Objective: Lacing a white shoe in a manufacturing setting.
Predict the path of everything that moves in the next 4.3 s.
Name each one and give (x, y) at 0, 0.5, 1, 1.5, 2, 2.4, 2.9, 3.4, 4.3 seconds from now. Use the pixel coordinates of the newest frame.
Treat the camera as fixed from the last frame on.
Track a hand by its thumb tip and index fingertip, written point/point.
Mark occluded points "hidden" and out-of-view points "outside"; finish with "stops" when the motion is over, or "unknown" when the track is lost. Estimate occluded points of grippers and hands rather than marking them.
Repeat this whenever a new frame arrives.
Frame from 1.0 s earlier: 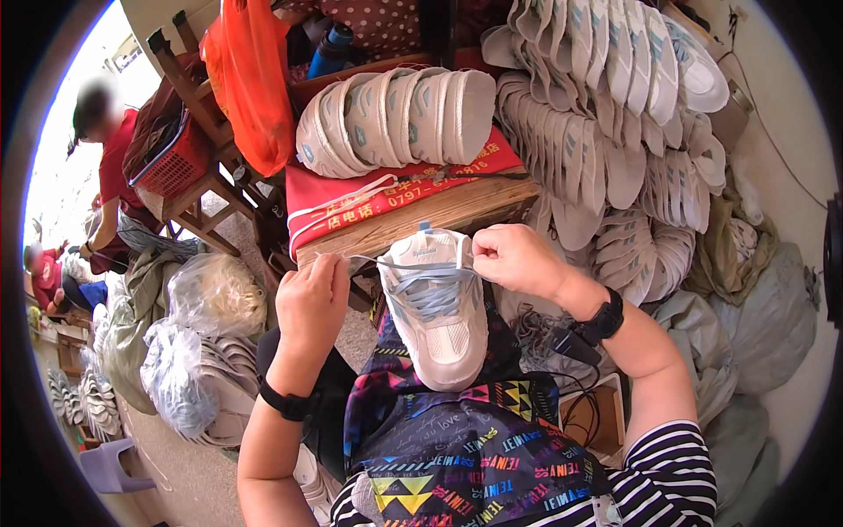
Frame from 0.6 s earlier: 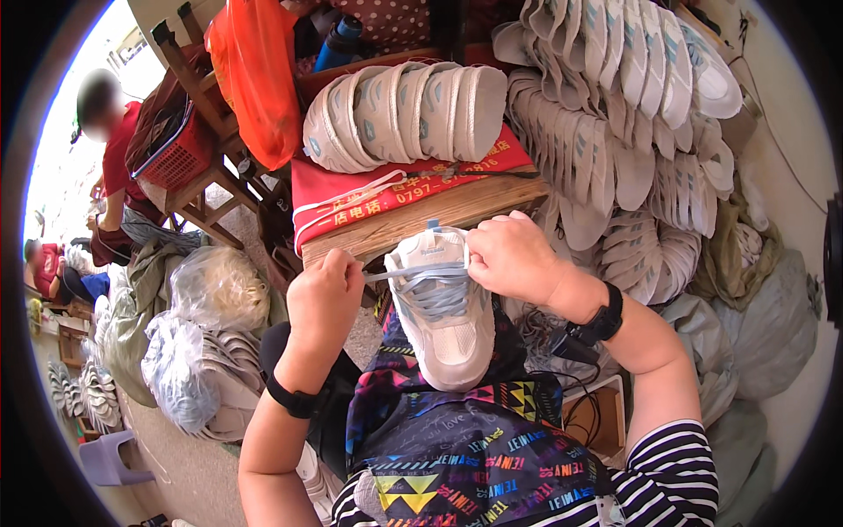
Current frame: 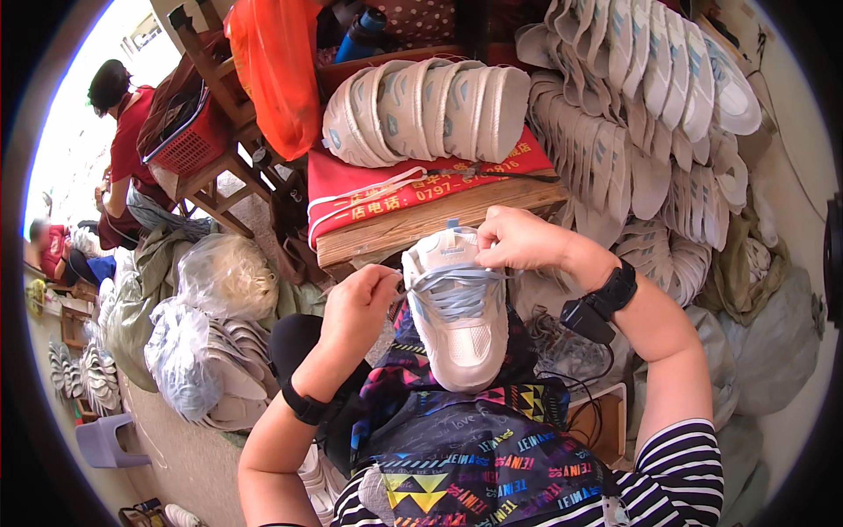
white shoe upper: (458, 311) (458, 317) (459, 316) (455, 308) (458, 310) (455, 309) (457, 308) (459, 310) (579, 123)
left hand: (390, 279)/(390, 277) (408, 277)/(399, 281) (412, 264)/(412, 286) (387, 268)/(395, 280) (415, 297)/(413, 293) (403, 303)/(400, 297) (412, 291)/(409, 288) (419, 297)/(403, 255) (297, 333)/(293, 314)
right hand: (477, 263)/(488, 256) (447, 253)/(443, 247) (423, 268)/(421, 263) (481, 214)/(483, 209) (491, 287)/(495, 271) (495, 283)/(496, 272) (497, 247)/(493, 253) (493, 232)/(467, 246) (537, 139)/(549, 136)

